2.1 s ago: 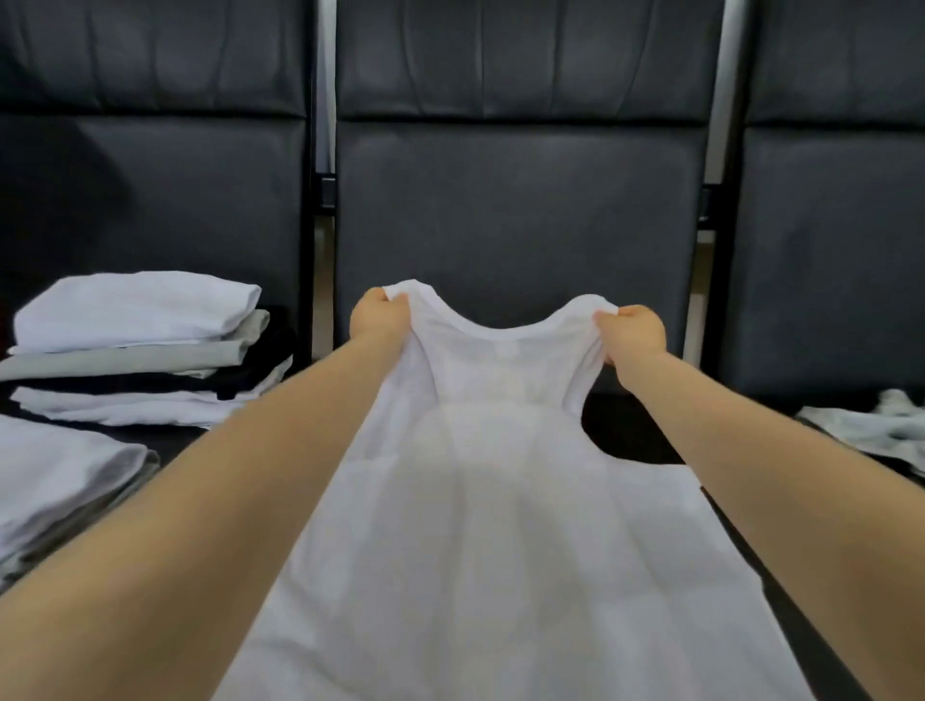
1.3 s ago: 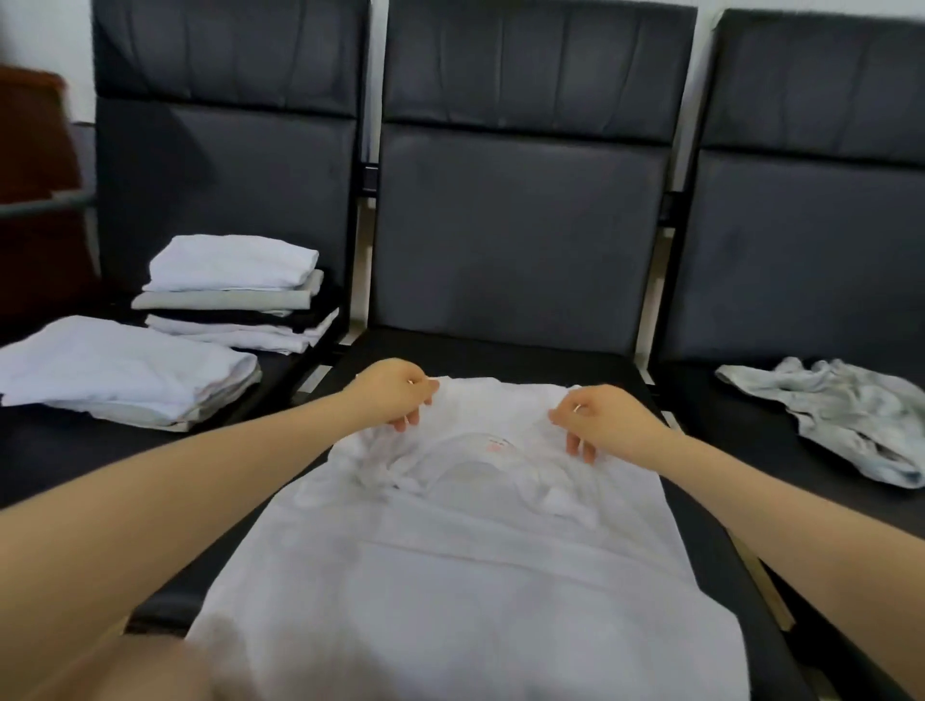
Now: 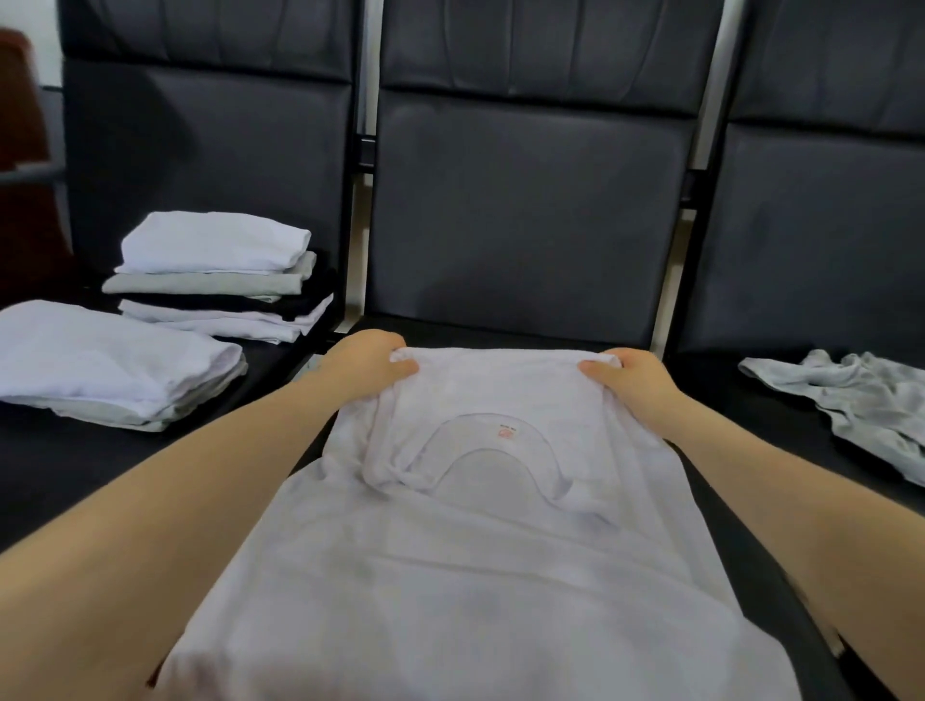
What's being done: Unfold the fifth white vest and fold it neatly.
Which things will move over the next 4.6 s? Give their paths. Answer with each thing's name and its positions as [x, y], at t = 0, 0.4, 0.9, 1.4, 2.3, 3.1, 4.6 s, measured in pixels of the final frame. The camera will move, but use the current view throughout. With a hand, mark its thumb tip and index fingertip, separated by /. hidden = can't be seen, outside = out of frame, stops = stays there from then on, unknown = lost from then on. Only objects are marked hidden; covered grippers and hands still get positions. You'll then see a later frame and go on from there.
white vest: [484, 535] [491, 471] [502, 456] [487, 437] [494, 429] [511, 416] [531, 497]
left hand: [409, 361]/[386, 371] [426, 297]/[422, 286] [468, 350]/[465, 353] [462, 570]/[457, 549] [463, 485]/[445, 480] [326, 428]/[338, 427] [374, 422]/[348, 447]
right hand: [582, 363]/[599, 387] [597, 318]/[605, 312] [585, 361]/[578, 356] [582, 579]/[595, 580] [589, 508]/[615, 527] [708, 411]/[678, 407] [729, 422]/[715, 407]

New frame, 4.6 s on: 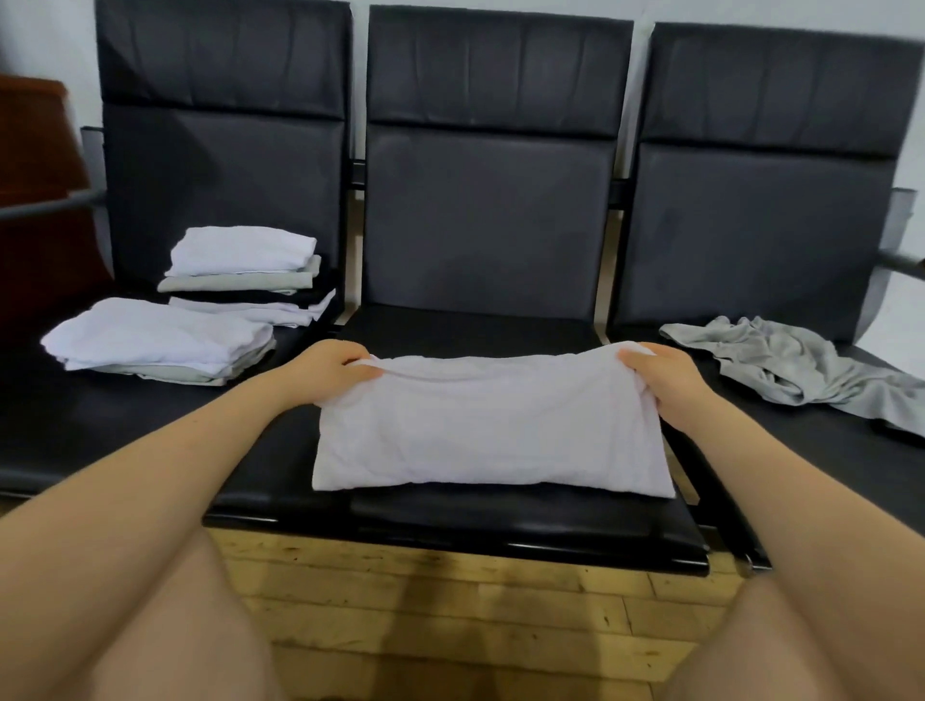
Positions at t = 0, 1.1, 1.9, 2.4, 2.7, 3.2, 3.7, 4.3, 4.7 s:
white vest: [494, 423] [490, 403] [487, 396] [481, 410] [476, 414] [466, 410] [476, 407] [485, 413] [470, 404]
left hand: [378, 366]/[361, 383] [370, 378]/[338, 406] [325, 361]/[328, 376] [319, 382]/[301, 399] [325, 378]/[312, 409] [325, 341]/[327, 355] [375, 346]/[351, 341] [481, 388]/[470, 382] [431, 355]/[437, 362]
right hand: [621, 354]/[617, 347] [609, 402]/[637, 416] [659, 394]/[644, 392] [674, 418]/[669, 428] [644, 402]/[649, 409] [590, 375]/[589, 375] [577, 378]/[592, 360] [567, 388]/[592, 383] [533, 344]/[532, 342]

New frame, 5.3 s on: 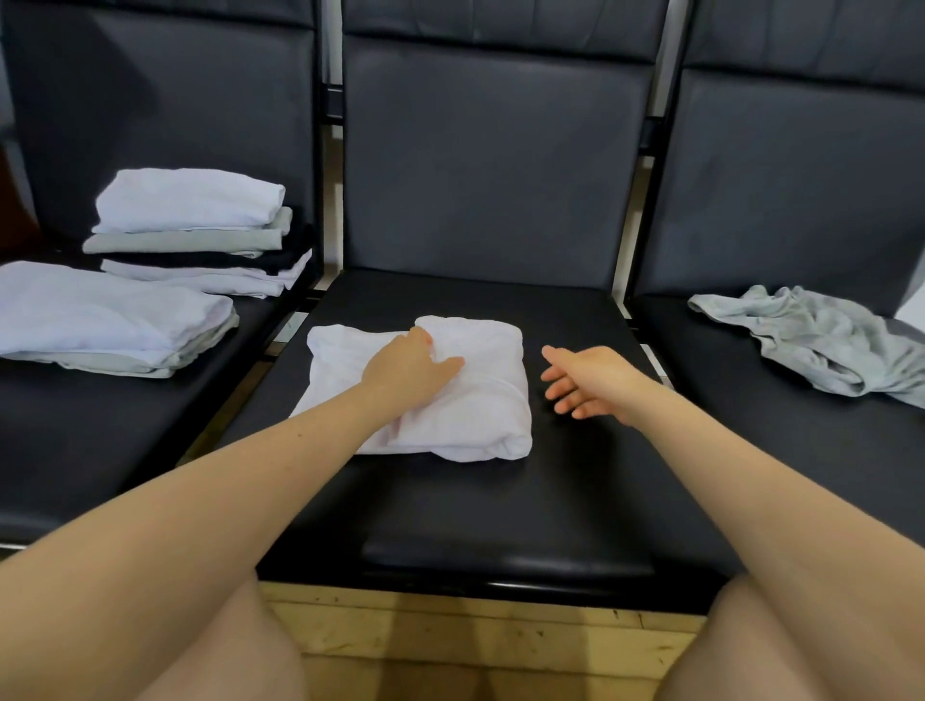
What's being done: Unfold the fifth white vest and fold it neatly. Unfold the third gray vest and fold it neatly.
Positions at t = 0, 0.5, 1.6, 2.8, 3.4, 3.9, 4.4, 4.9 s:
white vest: [441, 397] [462, 399] [438, 390] [381, 333] [110, 232] [44, 288] [57, 281] [57, 281]
left hand: [458, 354]/[429, 345] [448, 360]/[446, 339] [410, 328]/[413, 339] [353, 270]/[366, 276] [61, 207]/[24, 190] [16, 290]/outside [312, 265]/[309, 259] [657, 319]/[665, 316]
right hand: [543, 351]/[542, 385] [518, 359]/[522, 360] [441, 386]/[456, 406] [419, 382]/[418, 374] [232, 234]/[248, 229] [147, 287]/[171, 274] [399, 285]/[385, 310] [776, 345]/[760, 372]

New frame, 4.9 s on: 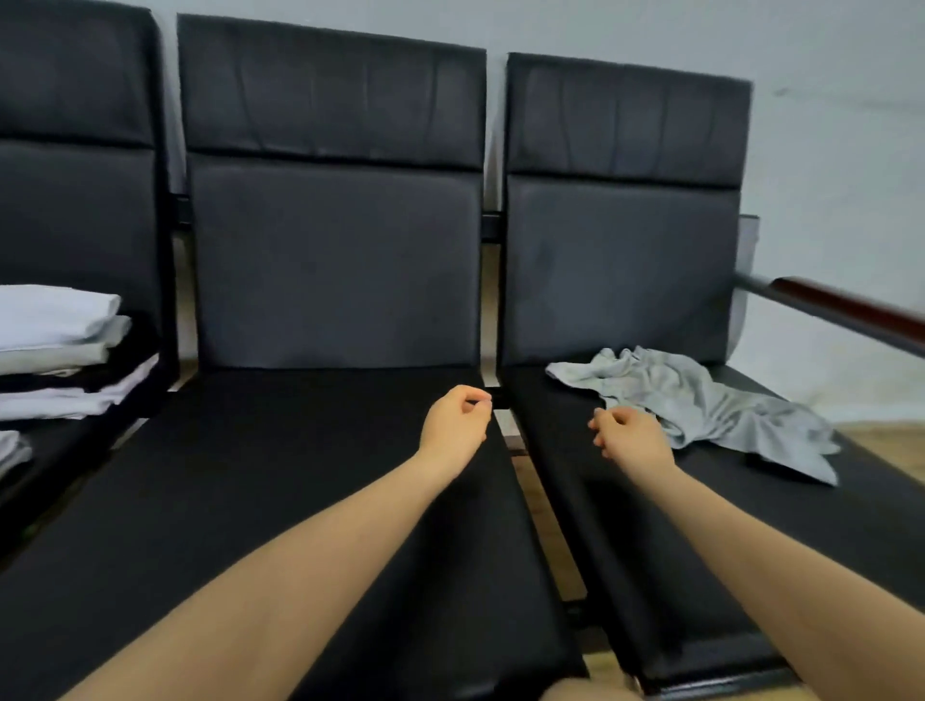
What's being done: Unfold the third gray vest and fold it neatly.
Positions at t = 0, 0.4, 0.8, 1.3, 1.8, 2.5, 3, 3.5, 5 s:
gray vest: [694, 405] [686, 402] [627, 415] [426, 383] [251, 522] [231, 558] [277, 582] [306, 578] [161, 546]
left hand: [483, 401]/[492, 397] [597, 414]/[600, 418] [576, 404]/[587, 420] [392, 320]/[425, 336] [250, 425]/[259, 441] [97, 409]/[127, 407] [179, 430]/[193, 436] [239, 447]/[248, 462] outside
right hand: [599, 411]/[593, 437] [670, 397]/[718, 398] [635, 406]/[631, 419] [446, 305]/[422, 325] [293, 495]/[322, 536] [283, 485]/[309, 492] [341, 427]/[367, 456] [334, 434]/[338, 450] [361, 112]/[347, 122]

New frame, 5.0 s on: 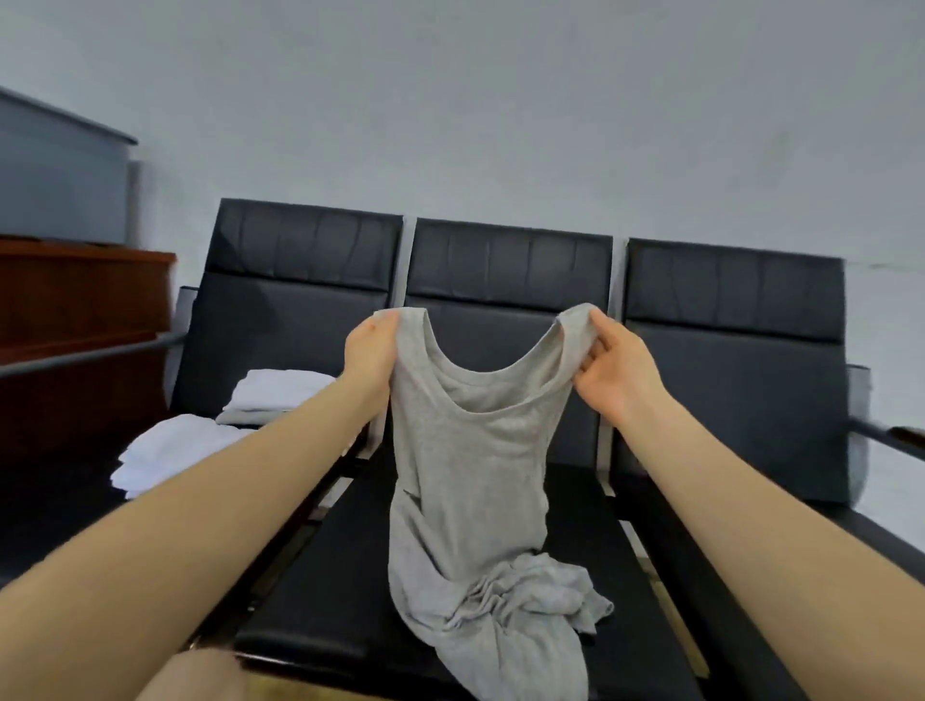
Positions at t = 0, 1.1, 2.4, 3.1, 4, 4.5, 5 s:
gray vest: [484, 513] [513, 460] [474, 574] [476, 618] [460, 612] [459, 609] [462, 618]
left hand: [407, 319]/[414, 320] [432, 215]/[432, 226] [419, 438]/[414, 449] [387, 504]/[372, 514] [342, 474]/[331, 478] [377, 504]/[340, 489] [364, 545]/[347, 577]
right hand: [586, 313]/[573, 315] [632, 254]/[626, 255] [534, 452]/[538, 454] [545, 524]/[565, 532] [589, 497]/[597, 501] [571, 528]/[589, 552] [569, 560]/[564, 563]

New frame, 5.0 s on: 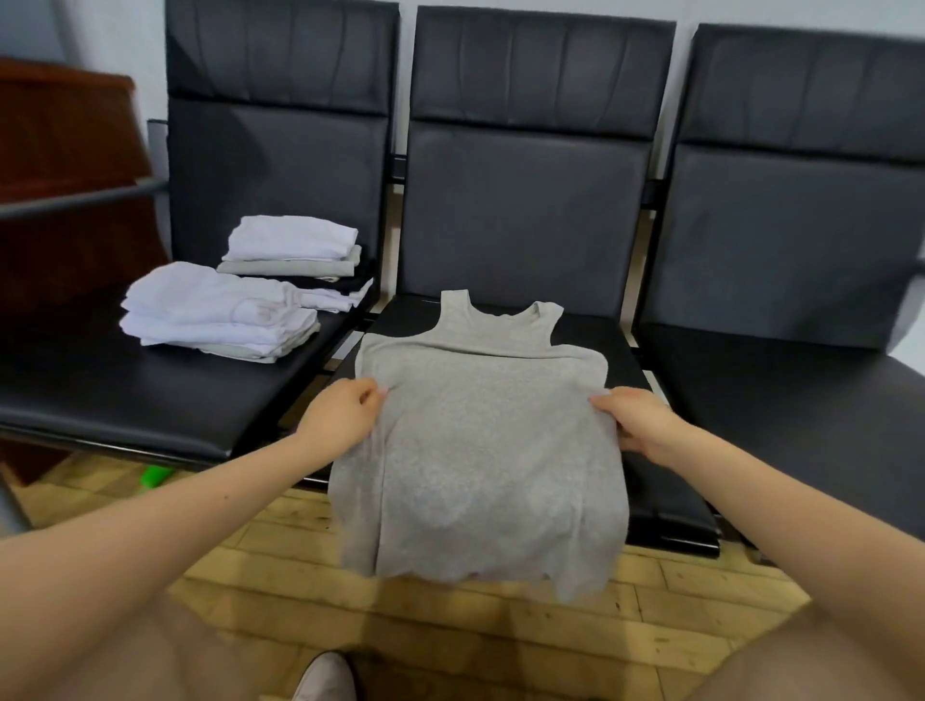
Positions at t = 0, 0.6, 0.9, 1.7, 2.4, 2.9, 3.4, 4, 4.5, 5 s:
gray vest: [480, 448] [483, 438] [479, 449] [486, 447] [490, 453] [468, 451] [476, 453] [489, 419] [485, 424] [486, 413]
left hand: [381, 386]/[366, 413] [341, 347]/[325, 365] [362, 381]/[336, 422] [358, 353]/[344, 364] [372, 352]/[352, 391] [345, 326]/[344, 335] [367, 330]/[360, 342] [448, 296]/[439, 297] [447, 299]/[431, 296] [446, 246]/[443, 253]
right hand: [588, 399]/[582, 402] [649, 378]/[650, 392] [584, 406]/[589, 437] [644, 391]/[644, 398] [617, 383]/[625, 382] [562, 376]/[569, 367] [555, 363]/[562, 370] [549, 309]/[560, 324] [531, 304]/[542, 309] [559, 264]/[558, 266]

